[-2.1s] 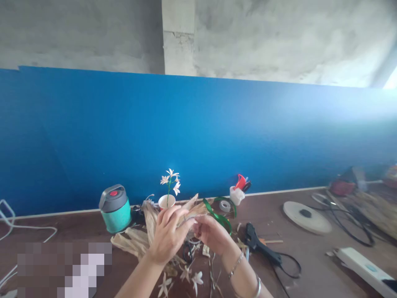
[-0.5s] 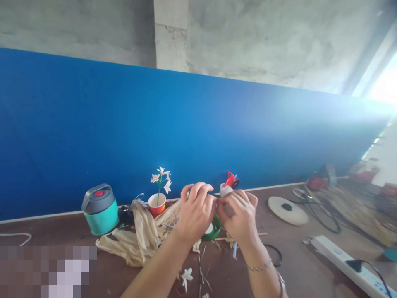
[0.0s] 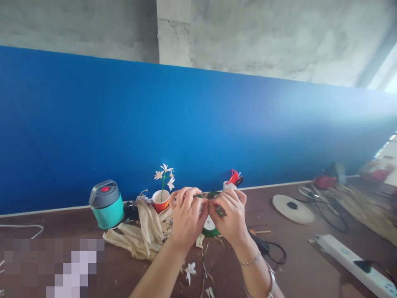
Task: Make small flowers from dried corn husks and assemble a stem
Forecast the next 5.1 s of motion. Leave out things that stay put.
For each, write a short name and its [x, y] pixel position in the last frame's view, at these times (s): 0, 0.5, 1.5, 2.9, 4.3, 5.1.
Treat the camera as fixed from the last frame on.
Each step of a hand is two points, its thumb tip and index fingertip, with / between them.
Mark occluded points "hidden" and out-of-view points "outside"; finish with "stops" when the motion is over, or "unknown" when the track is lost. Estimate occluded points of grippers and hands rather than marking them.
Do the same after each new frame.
left hand: [206, 201]/[207, 202] [214, 197]/[214, 199] [196, 191]/[195, 194] [183, 201]/[186, 204] [173, 205]/[174, 208] [146, 220]/[138, 211]
right hand: [213, 202]/[214, 210] [223, 198]/[221, 206] [198, 196]/[195, 197] [192, 206]/[188, 192] [223, 186]/[222, 182] [190, 238]/[188, 218]

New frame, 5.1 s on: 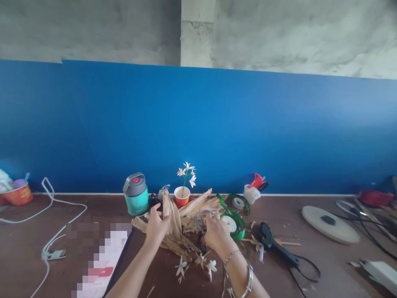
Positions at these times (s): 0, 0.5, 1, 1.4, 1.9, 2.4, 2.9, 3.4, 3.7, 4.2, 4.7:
black-handled scissors: [202, 238] [203, 230] [204, 220] [203, 217] [204, 213] [198, 215] [202, 210] [197, 216] [197, 217] [194, 228] [189, 229]
large dried corn husk: [170, 213] [169, 210] [174, 209] [176, 209] [174, 208] [167, 207] [183, 200] [156, 206] [165, 207] [150, 193] [153, 195]
left hand: [168, 214]/[159, 204] [168, 205]/[170, 206] [178, 211]/[176, 206] [185, 213]/[183, 208] [186, 213]/[184, 207] [181, 208]/[180, 206] [181, 206]/[177, 204] [169, 199]/[170, 197] [179, 205]/[179, 202] [168, 201]/[168, 202] [171, 202]/[169, 204]

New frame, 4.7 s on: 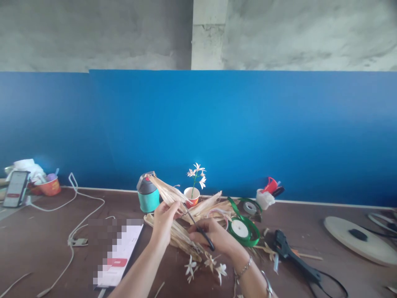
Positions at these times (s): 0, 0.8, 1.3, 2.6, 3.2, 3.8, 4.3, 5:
black-handled scissors: [200, 229] [199, 226] [199, 226] [201, 229] [203, 230] [205, 233] [205, 234] [210, 234]
large dried corn husk: [168, 193] [170, 195] [171, 195] [175, 194] [177, 195] [179, 195] [180, 197] [170, 197]
left hand: [182, 201]/[180, 203] [183, 203]/[182, 203] [184, 205]/[183, 204] [185, 207]/[183, 204] [183, 210]/[182, 208] [184, 208]/[183, 209] [182, 208]/[180, 212] [183, 207]/[184, 206]
right hand: [189, 239]/[189, 237] [188, 234]/[190, 240] [189, 231]/[192, 239] [191, 237]/[193, 240] [198, 241]/[196, 242] [200, 244]/[198, 245] [202, 248]/[199, 248] [208, 249]/[200, 243]

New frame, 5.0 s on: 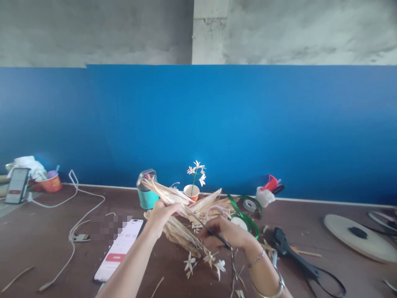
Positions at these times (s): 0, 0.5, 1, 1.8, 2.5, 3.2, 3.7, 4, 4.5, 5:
large dried corn husk: [169, 195] [169, 194] [172, 196] [174, 197] [174, 195] [173, 194] [173, 195] [174, 196] [176, 199] [175, 201]

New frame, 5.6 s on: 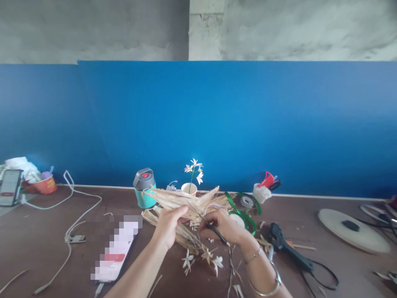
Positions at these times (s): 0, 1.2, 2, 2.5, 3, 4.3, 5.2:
black-handled scissors: [208, 224] [210, 224] [209, 224] [208, 227] [208, 236] [208, 236] hidden
large dried corn husk: [174, 200] [163, 198] [176, 203] [175, 205] [175, 207] [158, 212] [158, 212]
left hand: [189, 206]/[189, 201] [180, 200]/[181, 199] [188, 208]/[188, 208] [188, 209]/[189, 210] [190, 210]/[190, 210] [195, 216]/[199, 216] [190, 213]/[193, 214]
right hand: [204, 235]/[199, 234] [212, 233]/[211, 223] [208, 234]/[205, 218] [209, 226]/[199, 219] [206, 213]/[202, 217] [201, 211]/[204, 221] [198, 213]/[197, 219]

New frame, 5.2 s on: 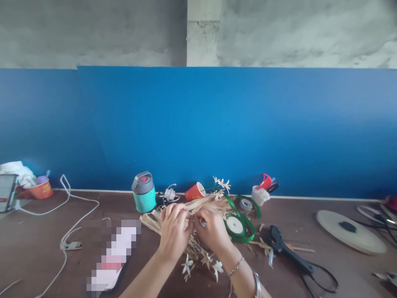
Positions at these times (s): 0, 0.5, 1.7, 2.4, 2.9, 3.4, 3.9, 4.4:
right hand: [197, 216]/[195, 223] [198, 216]/[196, 222] [198, 216]/[197, 220] [197, 214]/[193, 216] [203, 213]/[201, 218] [197, 215]/[195, 220] [197, 218]/[196, 222] [198, 215]/[195, 215]

